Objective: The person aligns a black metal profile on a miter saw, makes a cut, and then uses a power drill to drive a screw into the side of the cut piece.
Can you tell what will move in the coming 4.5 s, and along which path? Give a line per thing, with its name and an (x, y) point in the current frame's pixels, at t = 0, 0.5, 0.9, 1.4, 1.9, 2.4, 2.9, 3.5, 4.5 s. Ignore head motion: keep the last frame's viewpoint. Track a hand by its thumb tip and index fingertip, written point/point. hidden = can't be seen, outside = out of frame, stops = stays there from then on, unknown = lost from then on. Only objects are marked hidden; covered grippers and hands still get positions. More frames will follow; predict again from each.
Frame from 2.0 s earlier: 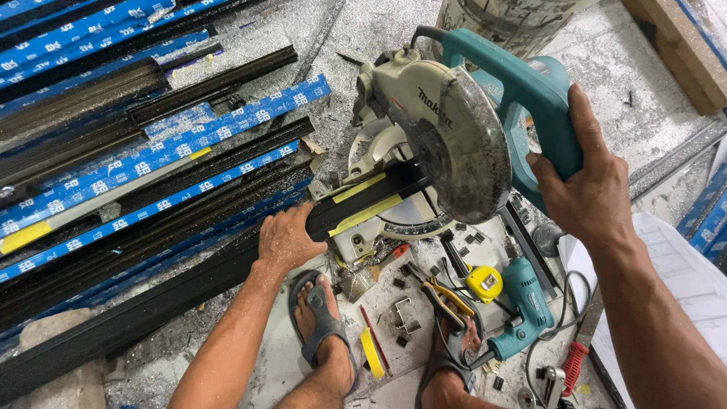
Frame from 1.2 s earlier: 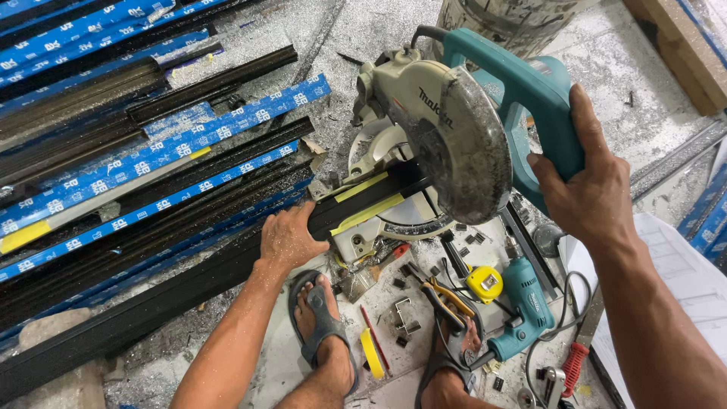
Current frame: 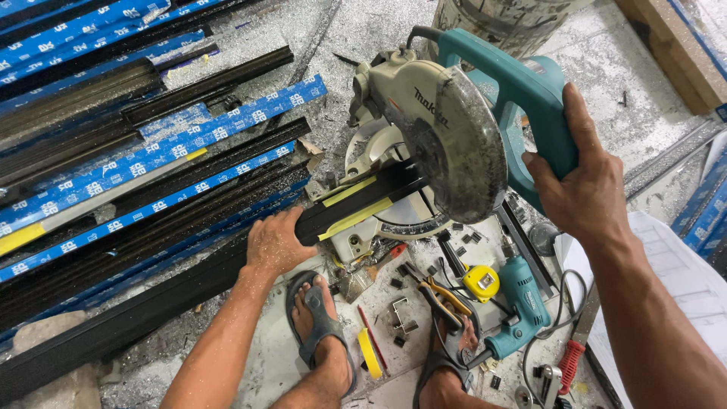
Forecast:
left hand: (317, 248)/(300, 206) (302, 255)/(281, 215) (306, 255)/(286, 215) stops

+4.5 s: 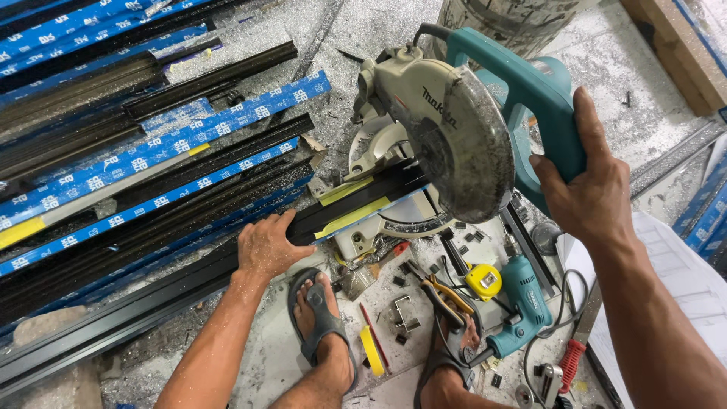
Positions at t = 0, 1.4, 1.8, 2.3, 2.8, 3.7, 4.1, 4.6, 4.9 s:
left hand: (313, 249)/(293, 211) (312, 249)/(292, 210) (315, 248)/(295, 209) (317, 248)/(296, 209) (319, 246)/(298, 207) (324, 243)/(302, 205) (326, 242)/(306, 203) (330, 240)/(310, 202) (332, 238)/(311, 201)

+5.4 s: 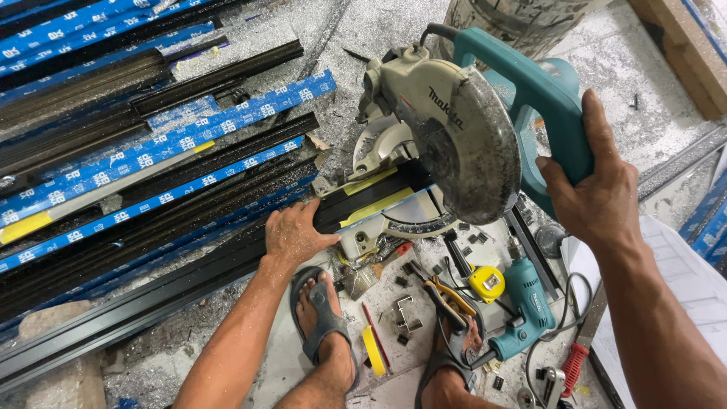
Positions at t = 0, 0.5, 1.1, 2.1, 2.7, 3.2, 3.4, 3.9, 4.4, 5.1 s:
long black metal profile: (210, 270) (209, 271) (206, 271) (207, 304) (212, 303) (209, 303) (207, 299) (203, 300) (204, 302) (214, 299)
Makita miter saw: (453, 133) (453, 132) (454, 122) (435, 140) stops
small metal bracket: (409, 314) (409, 314) (409, 314) (409, 314) (404, 314) (403, 232) (387, 224) stops
left hand: (339, 237)/(317, 198) (340, 236)/(317, 198) (332, 242)/(311, 205) (355, 274)/(333, 227) (358, 268)/(339, 232) (392, 265)/(373, 213) (400, 251)/(375, 203) stops
right hand: (544, 163)/(594, 92) (543, 164)/(593, 92) (548, 131)/(601, 46) (568, 139)/(637, 92) (422, 332)/(402, 300) (412, 254)/(403, 201) (398, 244)/(388, 196) (398, 243)/(382, 199) (399, 246)/(383, 203) (419, 271)/(410, 225)

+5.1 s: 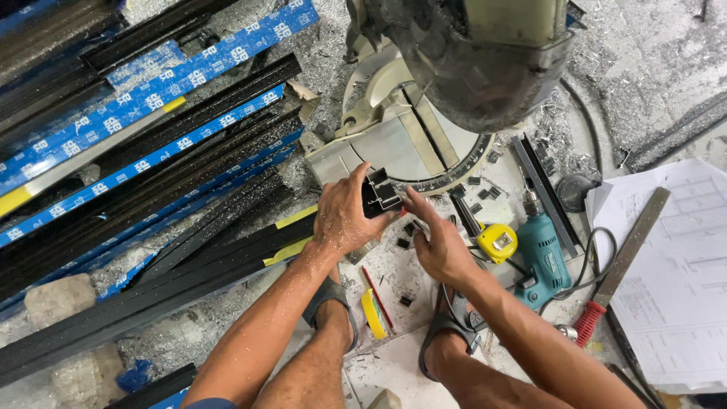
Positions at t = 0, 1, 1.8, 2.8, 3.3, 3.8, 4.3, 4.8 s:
long black metal profile: (193, 278) (219, 281) (234, 281) (184, 286) (170, 297) (177, 294) stops
teal power drill: (543, 257) (543, 257) (543, 257) (537, 256) (659, 300) (707, 290) (416, 216) (389, 215)
small metal bracket: (384, 191) (386, 196) (385, 195) (383, 196) (385, 199) stops
left hand: (395, 214)/(369, 159) (396, 216)/(374, 169) (392, 219)/(376, 171) (391, 216)/(374, 174) (395, 218)/(373, 176) stops
right hand: (418, 237)/(407, 187) (460, 240)/(468, 196) (424, 241)/(435, 186) (557, 260)/(543, 264) (678, 332)/(633, 305) (702, 326)/(722, 263) (416, 252)/(439, 210) (388, 246)/(425, 215)

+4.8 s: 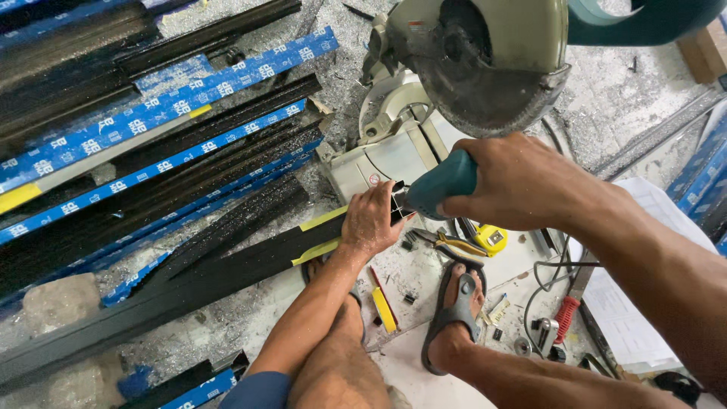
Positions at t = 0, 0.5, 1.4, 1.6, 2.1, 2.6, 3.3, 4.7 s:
teal power drill: (443, 184) (435, 185) (432, 192) (432, 191) (430, 192) (428, 193) (433, 182) (438, 156)
right hand: (439, 211)/(465, 188) (429, 214)/(451, 189) (423, 224)/(442, 180) (423, 221)/(441, 178) (423, 219)/(441, 173) (421, 223)/(438, 175) (426, 220)/(444, 175) (436, 185)/(455, 172)

